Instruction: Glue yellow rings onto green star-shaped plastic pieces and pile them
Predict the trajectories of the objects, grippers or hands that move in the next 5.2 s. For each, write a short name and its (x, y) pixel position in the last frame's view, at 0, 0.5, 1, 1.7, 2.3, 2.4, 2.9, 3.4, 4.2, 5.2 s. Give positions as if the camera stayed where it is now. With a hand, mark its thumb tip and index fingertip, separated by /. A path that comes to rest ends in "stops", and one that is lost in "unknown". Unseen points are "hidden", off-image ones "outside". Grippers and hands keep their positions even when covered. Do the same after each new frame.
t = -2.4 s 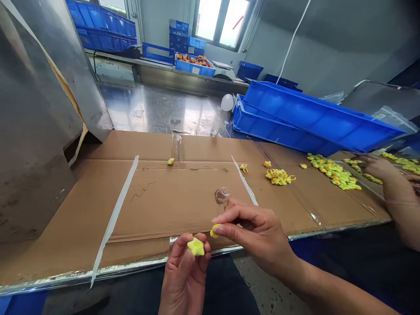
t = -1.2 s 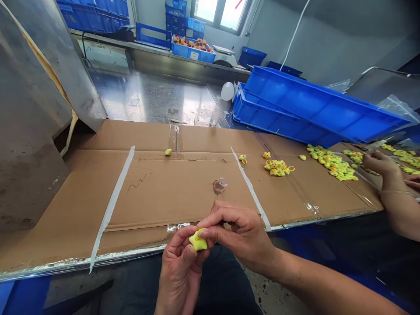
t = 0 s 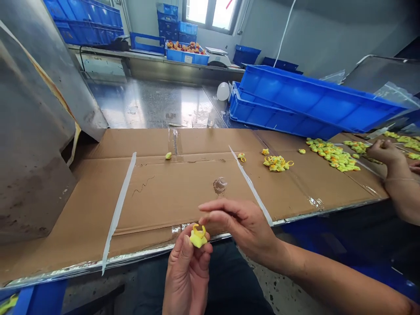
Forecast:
green plastic star: (198, 239) (199, 240) (205, 246) (200, 241) (204, 257) (207, 260) (206, 250) (208, 246) (210, 239) (212, 237)
yellow plastic ring: (199, 229) (200, 231) (210, 236) (202, 230) (202, 243) (204, 246) (202, 240) (215, 237) (227, 217) (232, 217)
left hand: (195, 236)/(193, 226) (198, 241)/(192, 227) (208, 250)/(199, 233) (206, 245)/(200, 233) (207, 260)/(204, 244) (208, 259)/(203, 244) (204, 251)/(206, 239) (209, 248)/(203, 235) (220, 244)/(206, 232) (220, 242)/(207, 228)
right hand: (207, 217)/(199, 213) (211, 235)/(207, 220) (212, 239)/(203, 235) (211, 228)/(202, 213) (225, 244)/(213, 240) (226, 244)/(215, 242) (231, 236)/(219, 224) (220, 245)/(211, 232) (225, 207)/(226, 214) (230, 207)/(231, 217)

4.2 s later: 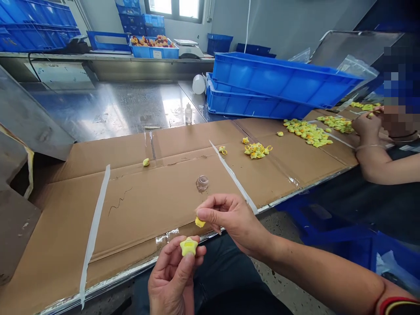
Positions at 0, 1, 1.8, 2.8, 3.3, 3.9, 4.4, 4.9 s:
green plastic star: (188, 247) (191, 244) (187, 244) (190, 233) (191, 240) stops
yellow plastic ring: (199, 222) (206, 221) (210, 215) (205, 178) (203, 179) (206, 175) (207, 177) (214, 177)
left hand: (197, 251)/(185, 239) (198, 248)/(187, 235) (190, 248)/(183, 236) (189, 238)/(184, 230) (192, 243)/(184, 231) (192, 240)/(184, 227) stops
right hand: (196, 213)/(200, 219) (202, 211)/(207, 219) (208, 206)/(212, 214) (203, 173)/(203, 177) (202, 175)/(202, 179) (204, 169)/(206, 173) (206, 172)/(208, 175) (213, 172)/(214, 176)

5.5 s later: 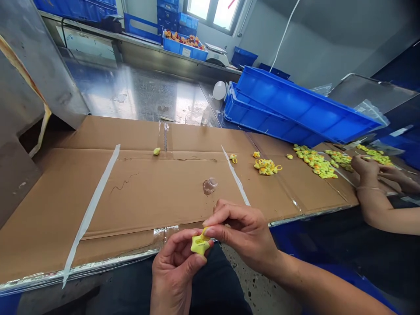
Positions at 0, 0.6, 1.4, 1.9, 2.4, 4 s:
green plastic star: (199, 245) (200, 247) (201, 254) (193, 254) (198, 266) (195, 271)
yellow plastic ring: (205, 232) (202, 235) (202, 244) (193, 241) (198, 251) (202, 258)
left hand: (208, 252)/(195, 234) (208, 254)/(195, 237) (208, 260)/(197, 240) (196, 258)/(195, 240) (196, 269)/(198, 250) (199, 277)/(195, 265)
right hand: (204, 230)/(205, 231) (200, 232)/(201, 233) (201, 240)/(201, 246) (225, 219)/(211, 218) (227, 245)/(215, 249) (233, 280)/(219, 273)

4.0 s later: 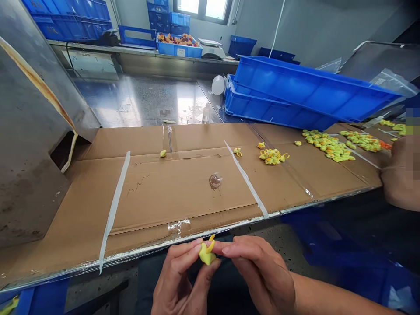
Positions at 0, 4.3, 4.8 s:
green plastic star: (163, 153) (175, 132) (199, 256)
right hand: (240, 261)/(226, 253) (175, 140)/(166, 137) (185, 254)/(181, 255)

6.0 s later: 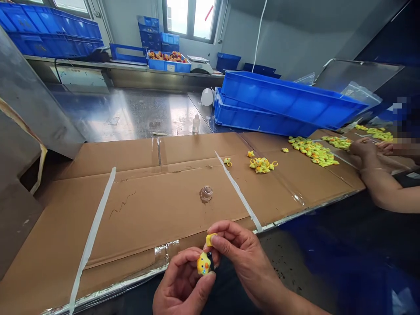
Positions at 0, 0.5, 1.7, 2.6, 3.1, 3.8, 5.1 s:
green plastic star: (203, 264) (189, 253) (191, 256) (186, 259) (185, 260) (186, 259) hidden
yellow plastic ring: (211, 240) (220, 213) (208, 187) (207, 189) (207, 189) (210, 188) (219, 188)
left hand: (213, 270)/(198, 254) (196, 257)/(184, 242) (198, 260)/(187, 241) (191, 260)/(185, 246) stops
right hand: (210, 236)/(207, 233) (220, 213)/(217, 211) (209, 185)/(208, 188) (209, 187)/(207, 190) (210, 187)/(207, 190) (211, 185)/(210, 189) (217, 182)/(219, 186)

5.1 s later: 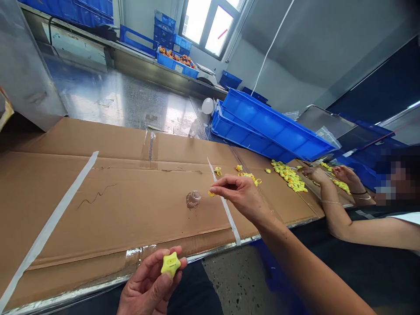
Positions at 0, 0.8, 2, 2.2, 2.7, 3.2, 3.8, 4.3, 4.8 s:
yellow plastic ring: (211, 193) (193, 256) (194, 248) (193, 249) (192, 250) (192, 244) (183, 262) (176, 265) (174, 267)
right hand: (211, 187)/(212, 191) (192, 248)/(194, 251) (193, 241)/(195, 241) (192, 241)/(194, 242) (190, 243)/(193, 245) (190, 236)/(193, 238) (179, 255)/(182, 258) (173, 263)/(174, 265) (173, 267)/(173, 270)

